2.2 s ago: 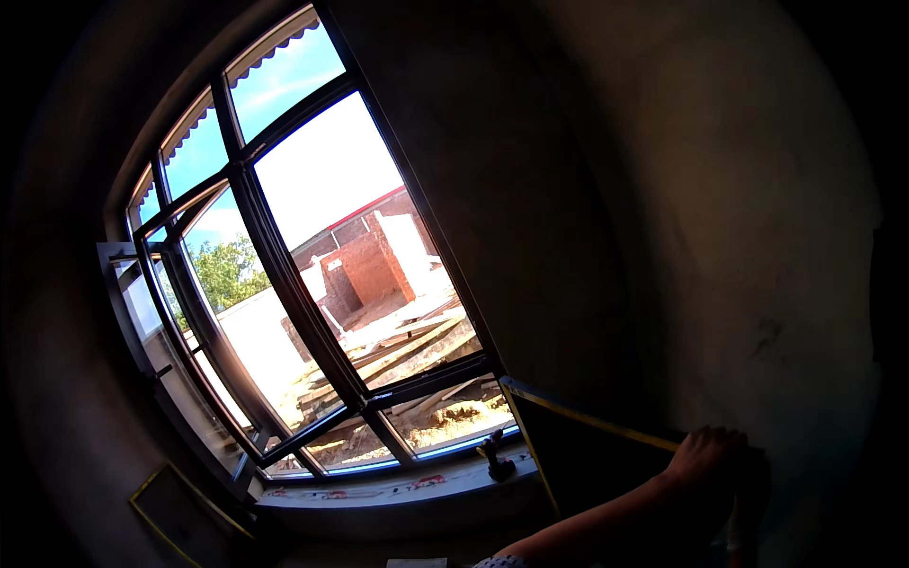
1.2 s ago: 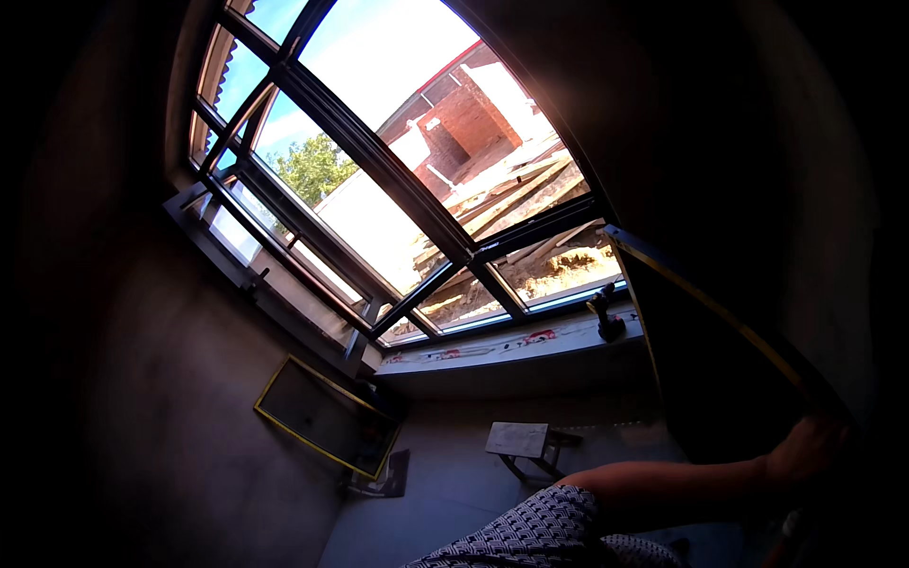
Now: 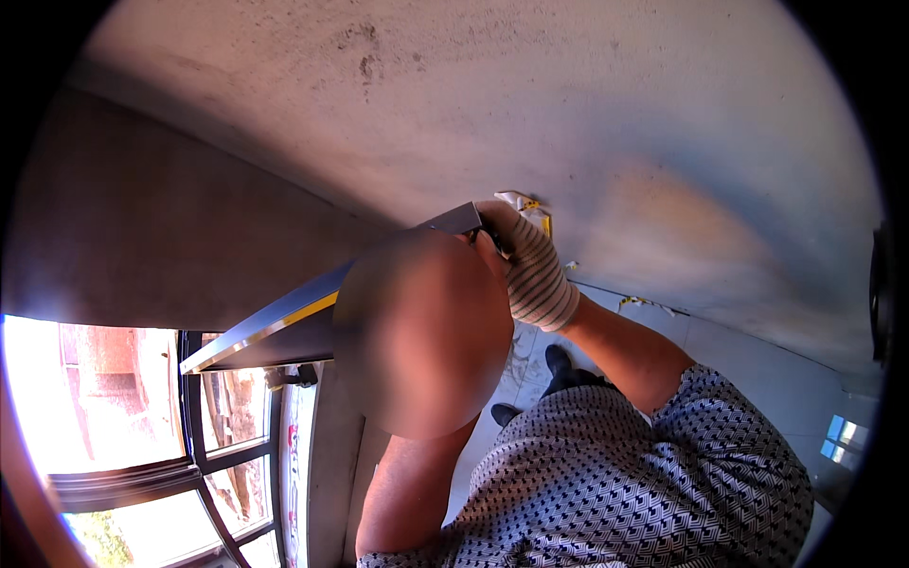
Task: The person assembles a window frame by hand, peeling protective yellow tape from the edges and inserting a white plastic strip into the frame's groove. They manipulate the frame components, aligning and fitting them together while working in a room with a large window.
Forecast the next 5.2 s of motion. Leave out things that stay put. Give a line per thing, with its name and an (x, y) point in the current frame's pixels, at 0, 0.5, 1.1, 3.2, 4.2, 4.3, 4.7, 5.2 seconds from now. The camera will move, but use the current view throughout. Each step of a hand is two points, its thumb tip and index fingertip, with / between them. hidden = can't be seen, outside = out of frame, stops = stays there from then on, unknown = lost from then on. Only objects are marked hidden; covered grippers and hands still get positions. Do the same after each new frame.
dark grey outer screen frame: (334, 305) (335, 309) (357, 304) (304, 360) (344, 320) (343, 320) (347, 311) (347, 301)
dark mesh screen panel: (305, 338) (307, 342) (337, 333) (302, 370) (349, 325) (349, 325) (351, 314) (353, 305)
short yellow protective tape strip: (291, 317) (297, 319) (329, 306) (259, 333) (260, 401) (260, 403) (263, 411) (310, 481)
long yellow protective tape strip: hidden hidden hidden (255, 403) (286, 373) (286, 373) (288, 366) (284, 338)
left hand: (462, 262)/(446, 253) (468, 271)/(467, 253) (473, 268)/(452, 276) (377, 369)/(366, 373) (273, 513)/(278, 513) (277, 519)/(281, 519) (290, 528)/(293, 525) (322, 536)/(323, 537)
right hand: (463, 241)/(460, 222) (460, 252)/(459, 226) (462, 260)/(463, 223) (352, 272)/(396, 235) (402, 219)/(437, 161) (403, 220)/(434, 158) (414, 210)/(446, 153) (408, 197)/(451, 161)

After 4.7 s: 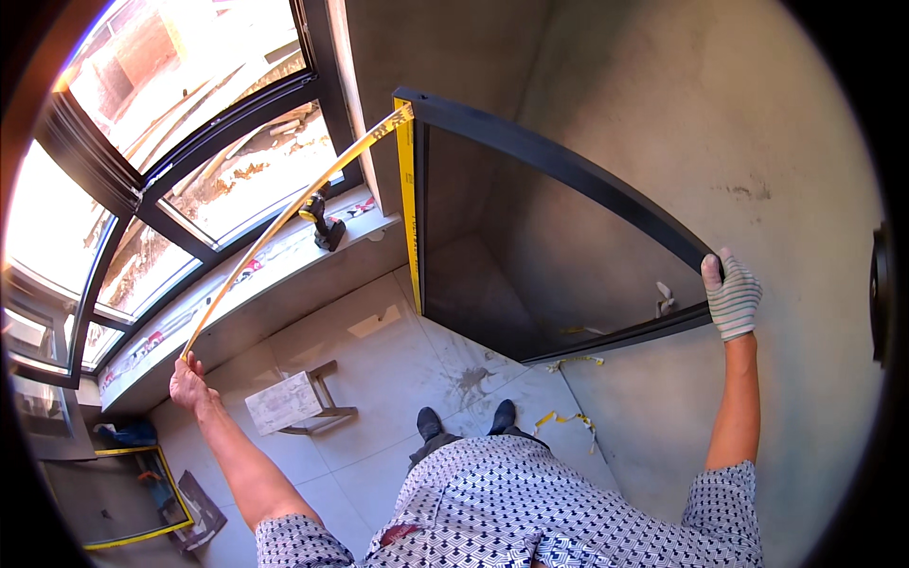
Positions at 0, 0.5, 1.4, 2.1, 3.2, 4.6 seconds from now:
dark grey outer screen frame: (537, 239) (540, 232) (516, 237) (517, 227) (516, 232) (521, 233)
dark mesh screen panel: (537, 244) (540, 239) (517, 244) stops
short yellow protective tape strip: (284, 217) (264, 331) (368, 291) (403, 237) (419, 239) (396, 222)
long yellow protective tape strip: (411, 213) (430, 190) (407, 192) (406, 191) (400, 212) (404, 188)
left hand: (177, 357)/(183, 357) (217, 401)/(218, 404) (383, 161)/(384, 159) (409, 98)/(429, 109) (412, 103)/(430, 105) (409, 91)/(414, 104)
right hand: (706, 258)/(725, 253) (720, 255)/(732, 261) (495, 134)/(528, 136) (499, 136)/(532, 139) (498, 134)/(534, 141) (497, 134)/(529, 131)

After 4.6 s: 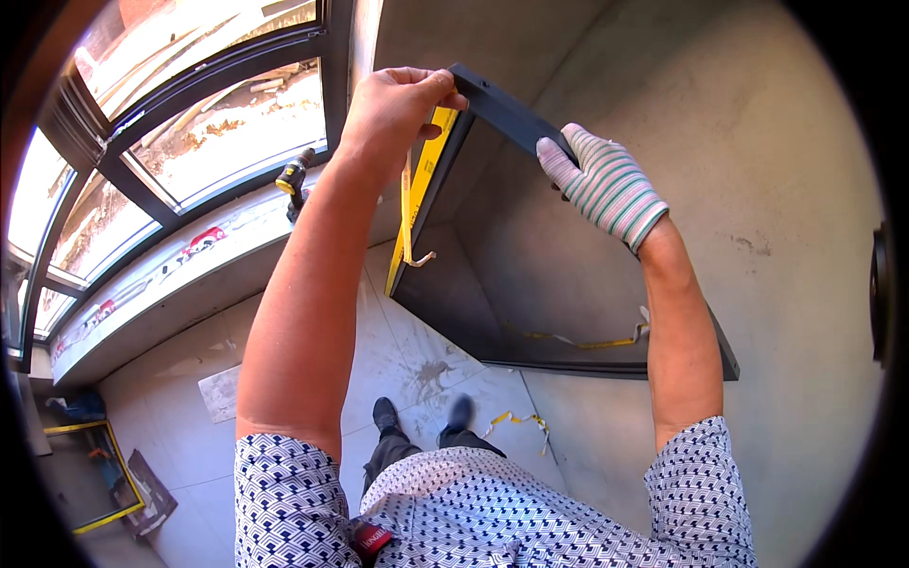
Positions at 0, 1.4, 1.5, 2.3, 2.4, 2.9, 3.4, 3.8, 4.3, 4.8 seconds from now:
dark grey outer screen frame: (540, 253) (527, 258) (527, 260) (514, 262) (520, 264) (517, 268) (515, 269) (517, 275) (516, 277) (522, 272)
dark mesh screen panel: (540, 258) (527, 263) (527, 264) (514, 262) (520, 264) (517, 268) (515, 269) (517, 275) (516, 277) (522, 272)
short yellow protective tape strip: (406, 220) (403, 269) (398, 283) (307, 491) (303, 502) (334, 406) (325, 445) (287, 526) (285, 567) (308, 551)
long yellow protective tape strip: (422, 182) (418, 202) (415, 211) (325, 354) (319, 352) (305, 333) (308, 379) (295, 422) (253, 507) (255, 511)
left hand: (453, 72)/(452, 88) (434, 130)/(437, 143) (415, 162)/(418, 176) (284, 450)/(286, 457) (272, 438)/(277, 444) (227, 396)/(230, 400) (256, 471)/(259, 477) (245, 537)/(248, 545) outside (258, 544)/(261, 546)
right hand: (540, 144)/(564, 145) (546, 138)/(575, 148) (546, 138)/(575, 147) (548, 137)/(580, 148) (553, 137)/(586, 134) (563, 133)/(593, 138) (576, 139)/(604, 152) (584, 141)/(610, 154) (590, 131)/(617, 144) (579, 133)/(604, 143)

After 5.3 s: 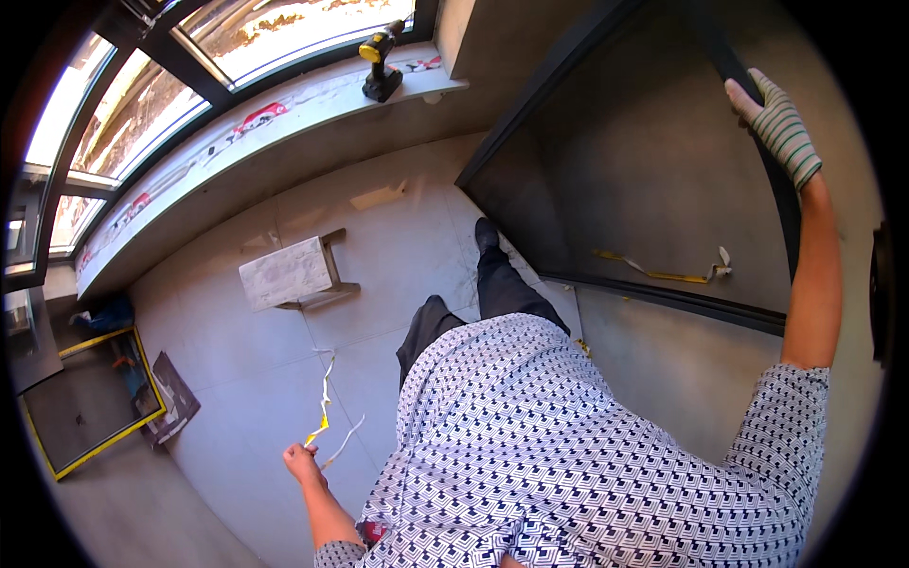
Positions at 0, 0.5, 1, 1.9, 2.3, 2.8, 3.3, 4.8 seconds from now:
dark grey outer screen frame: (639, 168) (651, 151) (660, 158) (636, 218) (622, 214) (634, 215) (639, 204) (631, 176)
dark mesh screen panel: (639, 168) (650, 155) (657, 164) (635, 221) (636, 258) (629, 238) (634, 226) (628, 196)
long yellow protective tape strip: (324, 400) (346, 404) (367, 364) stops
left hand: (299, 445)/(298, 444) (320, 446)/(323, 448) (298, 418)/(298, 428) (592, 94)/(531, 108) (579, 86)/(539, 112) (638, 138)/(625, 57) (615, 186)/(600, 139) (647, 161)/(624, 115)
right hand: (723, 83)/(734, 93) (736, 134)/(747, 140) (733, 158)/(739, 154) (655, 247)/(638, 210) (635, 236)/(622, 201) (649, 229)/(641, 193) (663, 224)/(662, 199) (675, 180)/(686, 156)

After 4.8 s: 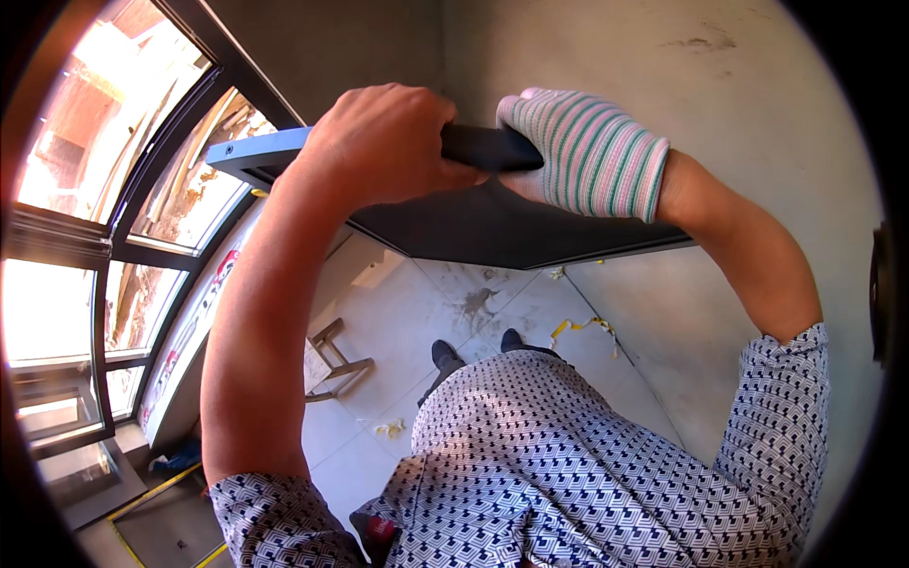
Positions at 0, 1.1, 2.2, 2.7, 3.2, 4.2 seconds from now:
dark grey outer screen frame: (462, 199) (435, 225) (430, 211) (456, 206) (538, 217) (532, 219)
dark mesh screen panel: (469, 220) (426, 239) (428, 227) (460, 237) (515, 229) (509, 229)
left hand: (468, 173)/(425, 144) (385, 160)/(337, 185) (409, 170)/(399, 126) (491, 130)/(465, 103) (568, 125)/(548, 121) (555, 140)/(560, 127)
right hand: (512, 168)/(518, 130) (433, 113)/(426, 91) (444, 95)/(476, 82) (477, 68)/(508, 86) (553, 73)/(555, 88) (563, 74)/(566, 93)

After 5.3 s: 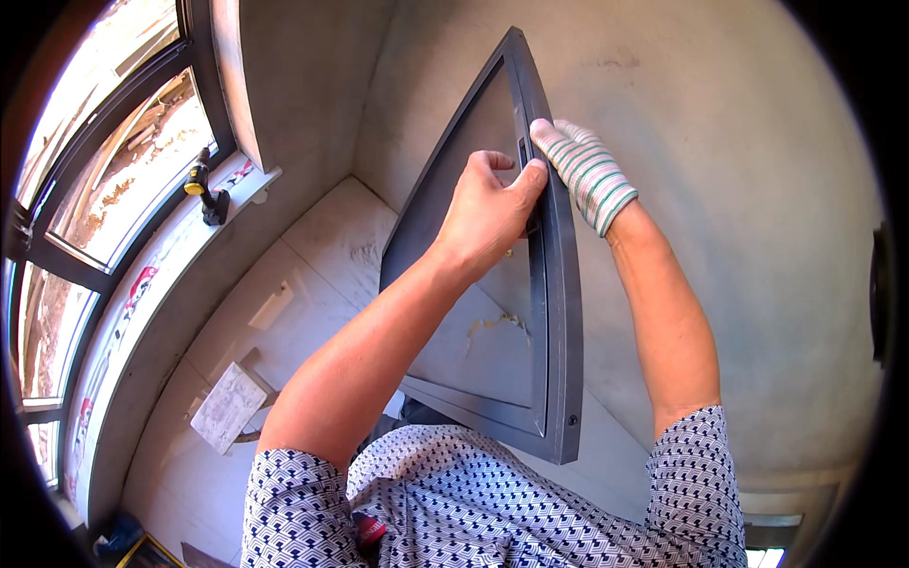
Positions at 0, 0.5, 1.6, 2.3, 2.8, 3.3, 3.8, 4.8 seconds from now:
dark grey outer screen frame: (497, 277) (548, 279) (567, 316) (598, 297) (616, 309) (623, 339) (630, 369) (580, 328)
dark mesh screen panel: (476, 291) (461, 281) (449, 305) (401, 262) (429, 215) (462, 179) (479, 161) (485, 158)
left hand: (547, 164)/(516, 172) (524, 164)/(513, 184) (337, 100)/(348, 104) (359, 87)/(351, 103) (392, 68)/(386, 84) (445, 37)/(434, 49) (475, 33)/(464, 42) (359, 330)/(367, 343)
right hand: (536, 120)/(528, 139) (534, 120)/(531, 139) (601, 170)/(604, 187) (665, 273)/(671, 264) (715, 338)/(720, 339) (731, 392)/(735, 392) (725, 429)/(735, 418) (685, 382)/(694, 373)

